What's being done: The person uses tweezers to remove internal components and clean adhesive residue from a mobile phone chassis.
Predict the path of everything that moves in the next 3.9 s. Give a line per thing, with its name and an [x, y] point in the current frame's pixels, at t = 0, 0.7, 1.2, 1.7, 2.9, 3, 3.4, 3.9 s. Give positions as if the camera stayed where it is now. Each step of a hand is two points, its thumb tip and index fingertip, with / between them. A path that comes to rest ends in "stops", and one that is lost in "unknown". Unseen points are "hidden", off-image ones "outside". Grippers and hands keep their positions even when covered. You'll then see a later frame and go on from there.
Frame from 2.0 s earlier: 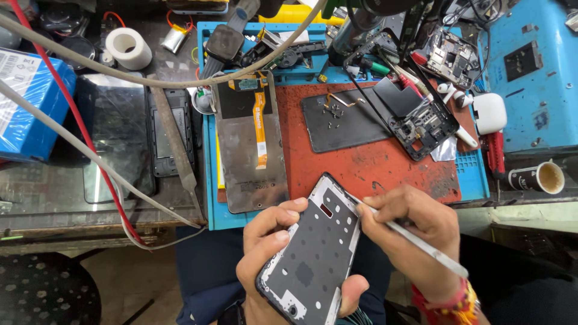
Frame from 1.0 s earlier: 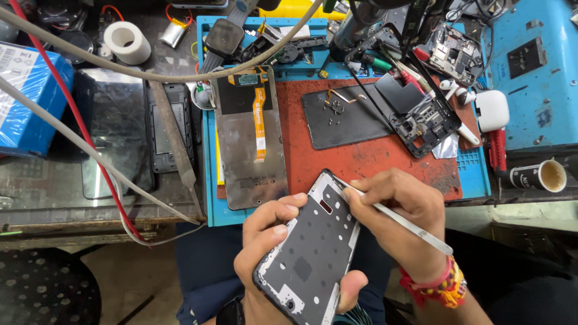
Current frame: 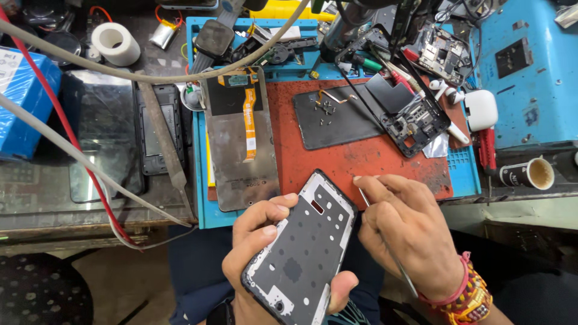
metal tweezers: [389, 246] [424, 238] [382, 207] [384, 207] [387, 227] [388, 238] [416, 254] [394, 253]
left hand: [355, 278]/[266, 233] [346, 279]/[258, 231] [347, 274]/[260, 222] stops
right hand: [366, 217]/[372, 216] [411, 199]/[396, 191] [345, 195]/[365, 197] [344, 192]/[362, 198] [358, 201]/[367, 200] [361, 214]/[370, 211] [394, 229]/[397, 219] [369, 234]/[383, 218]

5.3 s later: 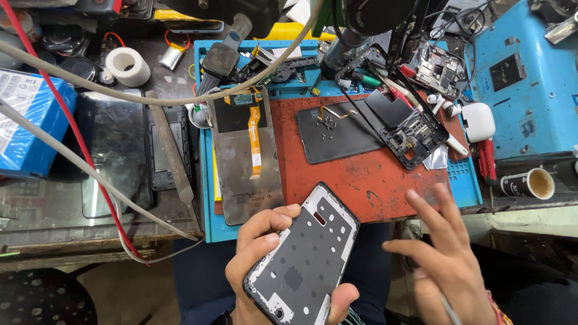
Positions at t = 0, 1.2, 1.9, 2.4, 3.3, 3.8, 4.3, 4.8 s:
black phone chassis: [303, 257] [286, 255] [296, 258] [298, 251] [323, 240] stops
metal tweezers: [444, 302] [463, 245] [397, 240] [387, 232] [401, 230] [391, 225] [390, 225] [378, 224]
left hand: [353, 292]/[270, 235] [332, 283]/[254, 214] [306, 281]/[262, 211] [303, 273]/[267, 205] [331, 263]/[305, 194] [333, 264]/[306, 192] stops
right hand: [421, 279]/[393, 242] [461, 213]/[421, 226] [352, 231]/[369, 234] [345, 229]/[359, 227] [359, 222]/[367, 214] [349, 219]/[360, 210] [345, 217]/[358, 212] [334, 214]/[343, 209]

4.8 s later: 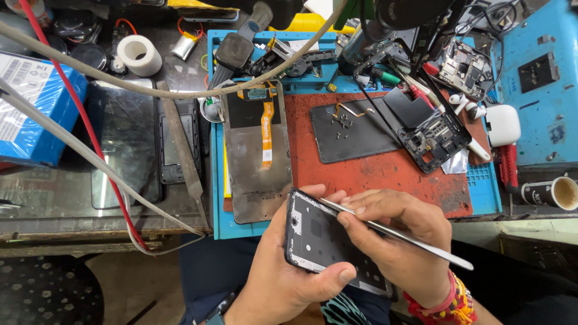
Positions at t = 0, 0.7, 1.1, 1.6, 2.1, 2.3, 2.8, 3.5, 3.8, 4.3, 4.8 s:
black phone chassis: [332, 244] [330, 242] [330, 245] [332, 251] [333, 252] [332, 249] [329, 274] [326, 269] [326, 269] [319, 265] [322, 266]
metal tweezers: [395, 233] [393, 232] [388, 237] [391, 247] [398, 246] [390, 241] [434, 259] [407, 279] [402, 285] [402, 282] [407, 262]
left hand: [348, 271]/[322, 191] [348, 264]/[324, 191] [350, 266]/[327, 194] [346, 268]/[328, 197] [354, 266]/[329, 194] [350, 269]/[331, 194] [329, 248]/[330, 189] [350, 205]/[372, 230] [348, 203]/[372, 231] [335, 195]/[368, 225] [338, 195]/[372, 215]
right hand: [348, 219]/[358, 215] [347, 217]/[361, 218] [341, 222]/[359, 218] [346, 232]/[361, 230] [353, 236]/[364, 233] [347, 229]/[359, 226] [403, 218]/[397, 211] [367, 250]/[359, 239] [366, 260]/[352, 251] [355, 257]/[351, 250] [370, 232]/[364, 223]

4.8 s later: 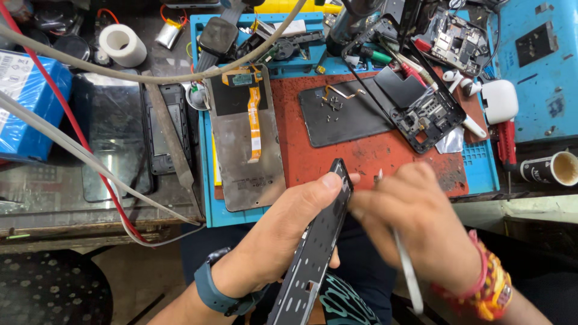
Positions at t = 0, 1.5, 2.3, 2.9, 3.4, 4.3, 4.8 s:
black phone chassis: [312, 249] [335, 243] [323, 239] [320, 248] [318, 248] [290, 229] [311, 256]
metal tweezers: [398, 242] [442, 237] [394, 258] [394, 256] [408, 287] [437, 255] [406, 251]
left hand: [324, 177]/[363, 197] [337, 190]/[346, 159] [322, 187]/[329, 145] [316, 192]/[325, 148] [315, 192]/[323, 149] [295, 284]/[202, 168] [347, 313]/[245, 230]
right hand: [361, 214]/[354, 205] [408, 210]/[418, 199] [376, 228]/[384, 222] [369, 239]/[379, 231] [392, 262]/[392, 252] [398, 241]/[414, 242] [368, 229]/[380, 230]

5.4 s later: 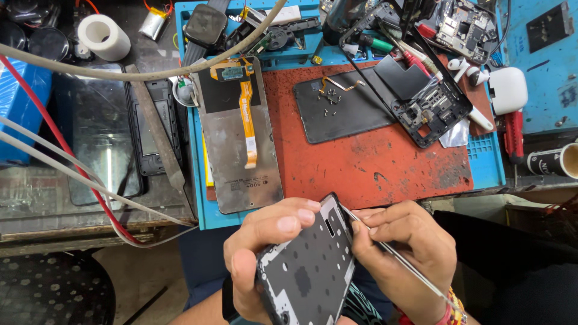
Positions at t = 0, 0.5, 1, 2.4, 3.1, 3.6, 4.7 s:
metal tweezers: [397, 255] [400, 263] [397, 257] [407, 260] [405, 267] [396, 258] [395, 245]
left hand: [274, 286]/[252, 244] [318, 307]/[244, 269] [300, 300]/[253, 273] [247, 303]/[287, 244] [245, 311]/[287, 256] [234, 317]/[283, 253] [249, 303]/[265, 255]

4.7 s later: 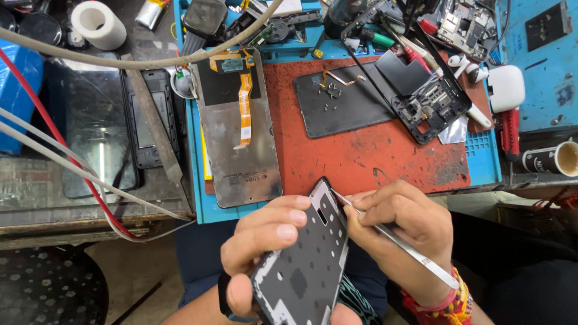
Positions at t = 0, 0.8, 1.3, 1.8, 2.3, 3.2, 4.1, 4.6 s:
black phone chassis: [304, 259] [304, 258] [302, 255] [298, 252] [296, 252] [328, 256] [333, 256] [332, 256]
metal tweezers: [394, 237] [402, 252] [412, 241] [404, 243] [391, 236] [372, 213] [367, 211] [364, 213]
left hand: [250, 295]/[267, 247] [344, 313]/[239, 282] [344, 313]/[231, 280] [237, 302]/[268, 242] [231, 294]/[267, 239] [369, 308]/[325, 288] [371, 303]/[357, 317] [368, 302]/[354, 315]
right hand: [345, 213]/[367, 220] [351, 224]/[371, 231] [358, 217]/[379, 225] [351, 217]/[371, 224] [340, 210]/[361, 215] [333, 192]/[332, 179] [335, 199]/[338, 190] [337, 202]/[339, 190]

